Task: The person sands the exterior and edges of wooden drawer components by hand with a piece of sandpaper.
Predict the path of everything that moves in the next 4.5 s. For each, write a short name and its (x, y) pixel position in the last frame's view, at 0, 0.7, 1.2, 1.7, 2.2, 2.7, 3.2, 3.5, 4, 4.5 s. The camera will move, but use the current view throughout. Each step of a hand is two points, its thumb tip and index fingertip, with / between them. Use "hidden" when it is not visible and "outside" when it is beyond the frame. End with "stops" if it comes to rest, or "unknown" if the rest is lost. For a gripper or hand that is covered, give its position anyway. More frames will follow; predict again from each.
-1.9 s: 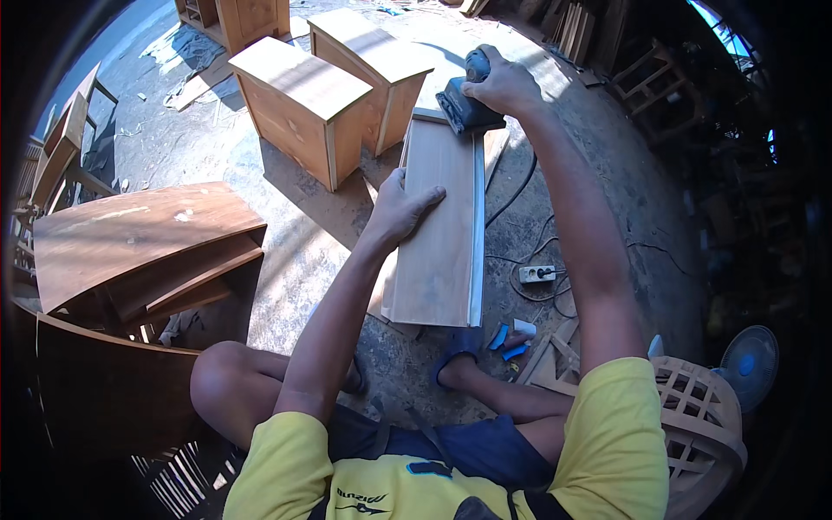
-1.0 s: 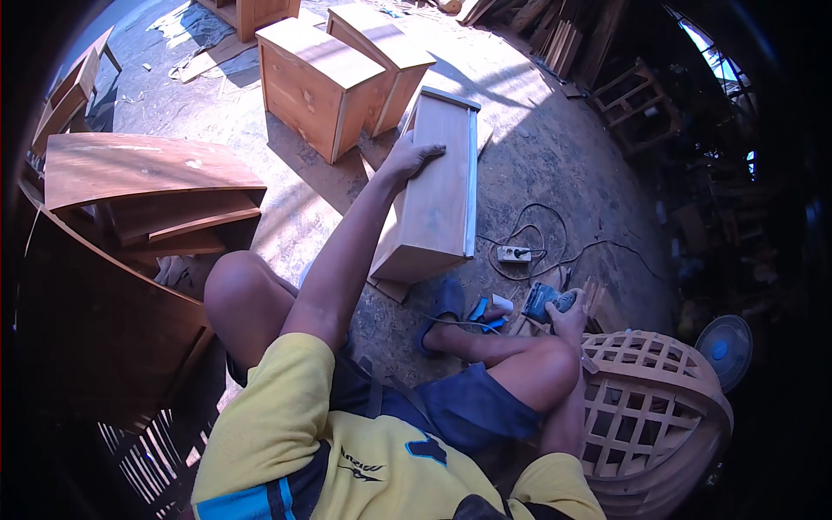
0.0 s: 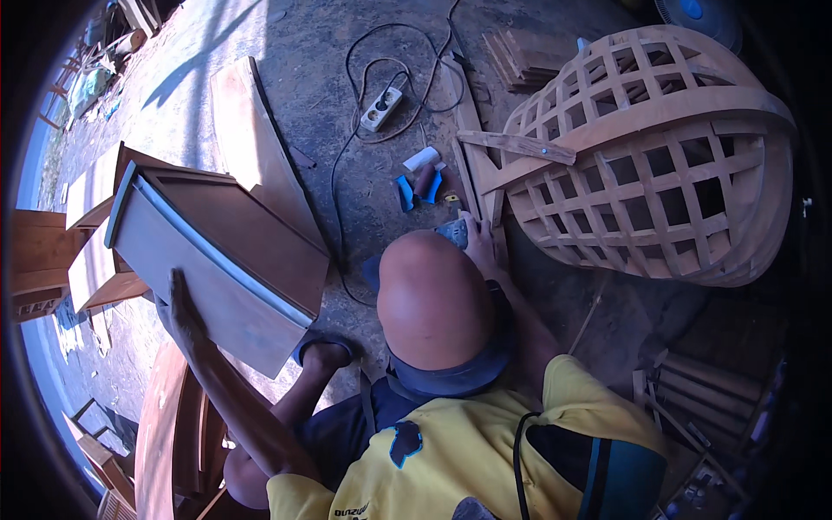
light wooden drawer with metal rail: (221, 260) (237, 268) (234, 276) (228, 273) (226, 276) (229, 202) (230, 198) (228, 187) (223, 173) (185, 199)
blue-backed piece of sandpaper: (404, 192) (404, 192) (404, 192) (404, 192) (395, 181) (237, 54) (183, 83) (283, 114) (302, 102) (278, 64)
left hand: (173, 268)/(168, 259) (214, 277)/(198, 258) (218, 284)/(199, 261) (204, 327)/(185, 310) (209, 314)/(195, 297) (201, 179)/(202, 176) (198, 169)/(200, 166) (188, 161)/(198, 154) (183, 156)/(185, 156) (151, 191)/(154, 191)
right hand: (455, 246)/(469, 210) (461, 248)/(477, 221) (470, 252)/(485, 225) (416, 215)/(429, 202) (396, 188)/(403, 189) (243, 78)/(251, 65) (185, 97)/(192, 87) (282, 124)/(276, 113) (302, 193)/(294, 98) (277, 72)/(268, 59)

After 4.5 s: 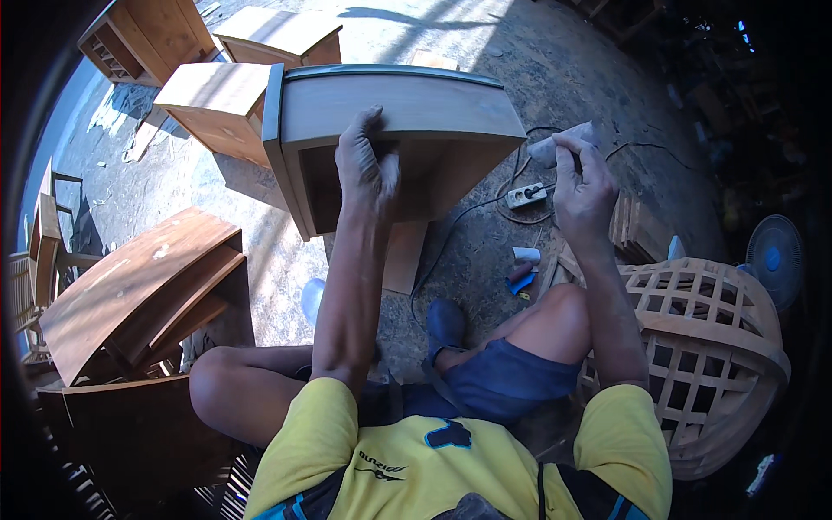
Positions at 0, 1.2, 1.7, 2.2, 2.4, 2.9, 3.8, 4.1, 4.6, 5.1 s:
light wooden drawer with metal rail: (397, 143) (444, 174) (409, 164) (399, 161) (408, 154) (402, 157) (402, 157) (402, 157) (388, 172) (393, 175)
left hand: (379, 106)/(373, 106) (431, 199)/(433, 134) (381, 179)/(394, 115) (370, 170)/(379, 104) (381, 168)/(389, 103) (374, 157)/(376, 96) unknown
right hand: (560, 150)/(560, 134) (421, 213)/(425, 207) (361, 225)/(362, 214) (404, 198)/(404, 189) (390, 203)/(393, 192) (384, 229)/(383, 218) (392, 259)/(384, 248) (430, 224)/(425, 205) (377, 242)/(371, 227) (381, 257)/(377, 246)

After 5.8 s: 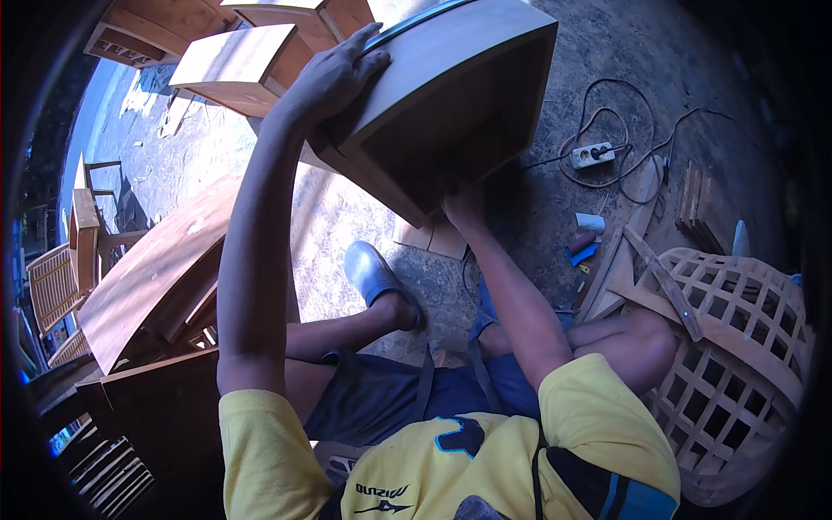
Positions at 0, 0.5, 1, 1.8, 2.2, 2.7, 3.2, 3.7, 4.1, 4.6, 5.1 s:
light wooden drawer with metal rail: (435, 104) (471, 121) (475, 123) (462, 126) (448, 136) (454, 133) (456, 131) (462, 128) (457, 133) stops
blue-backed piece of sandpaper: hidden (372, 140) (371, 149) (368, 168) (470, 178) (400, 170) (380, 163) (383, 136) (440, 137) (492, 116) (413, 179)
left hand: (385, 50)/(381, 24) (416, 94)/(429, 71) (420, 85)/(435, 59) (293, 100)/(329, 104) (302, 92)/(334, 107) (305, 93)/(336, 109) (304, 96)/(329, 112) (308, 95)/(335, 111) (304, 88)/(335, 104) (302, 88)/(329, 105) (293, 99)/(317, 113)
right hand: (441, 185)/(444, 181) (373, 158)/(380, 152) (359, 141)/(365, 139) (371, 164)/(377, 161) (477, 155)/(463, 160) (403, 178)/(406, 166) (388, 168)/(388, 157) (379, 150)/(379, 138) (435, 153)/(437, 142) (478, 141)/(477, 133) (452, 170)/(450, 164)

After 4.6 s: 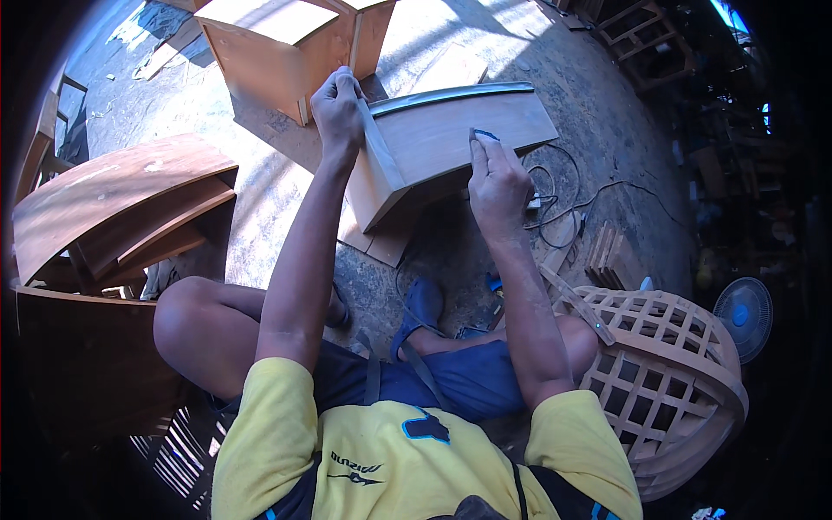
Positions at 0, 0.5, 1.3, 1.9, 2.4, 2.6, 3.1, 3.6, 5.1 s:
blue-backed piece of sandpaper: (482, 136) (410, 166) (564, 100) (540, 108) (534, 134) (439, 138) (391, 107) (357, 99) (489, 241)
left hand: (345, 67)/(358, 90) (331, 72)/(344, 93) (338, 70)/(351, 91) (332, 70)/(340, 92) (337, 70)/(344, 92) (320, 64)/(330, 88) (324, 71)/(352, 94) (333, 82)/(365, 103) (402, 107)/(387, 88)
right hand: (467, 151)/(467, 146) (440, 167)/(440, 163) (557, 108)/(557, 112) (546, 114)/(545, 115) (526, 143)/(525, 141) (446, 158)/(447, 153) (392, 130)/(387, 120) (373, 106)/(371, 100) (518, 241)/(507, 224)

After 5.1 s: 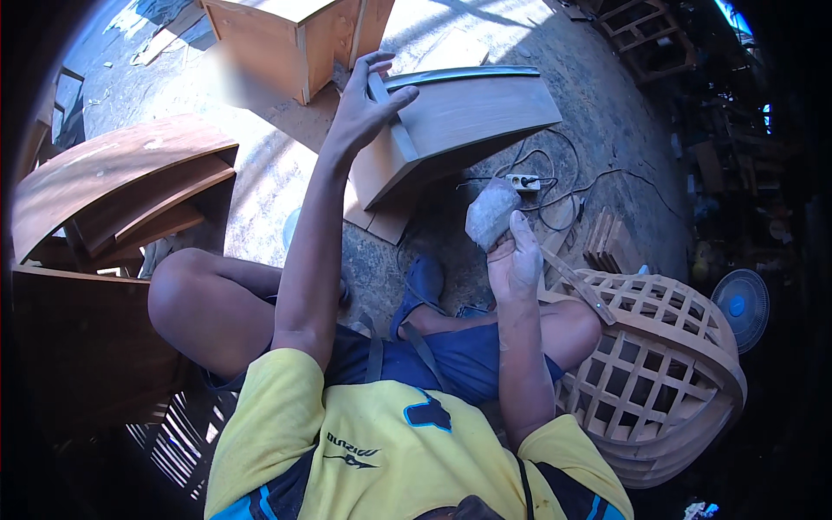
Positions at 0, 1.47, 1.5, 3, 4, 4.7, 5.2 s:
light wooden drawer with metal rail: (452, 127) (418, 91) (423, 89) (426, 91) (432, 83) (437, 88) (441, 86)
left hand: (407, 80)/(391, 62) (395, 82)/(413, 31) (393, 81)/(411, 30) (418, 72)/(422, 40) (442, 86)/(440, 51) (426, 84)/(429, 50) (432, 83)/(433, 49)
right hand: (519, 214)/(509, 198) (430, 147)/(431, 141) (435, 144)/(435, 139) (376, 145)/(370, 144) (382, 137)/(387, 128) (372, 132)/(375, 126) (373, 167)/(376, 165)

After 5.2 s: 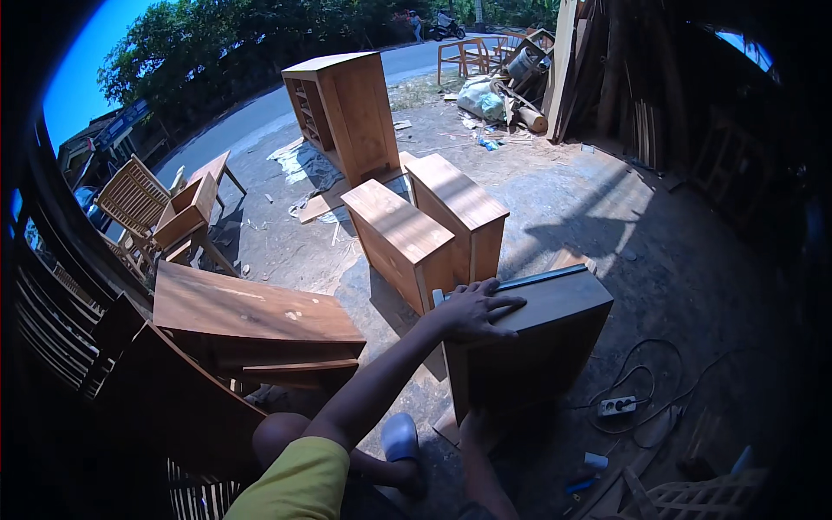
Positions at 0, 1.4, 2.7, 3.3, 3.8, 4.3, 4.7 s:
right hand: (471, 398)/(476, 394) (472, 405)/(477, 397) (478, 411)/(485, 403) (484, 406)/(490, 401) (493, 395)/(499, 389) stops

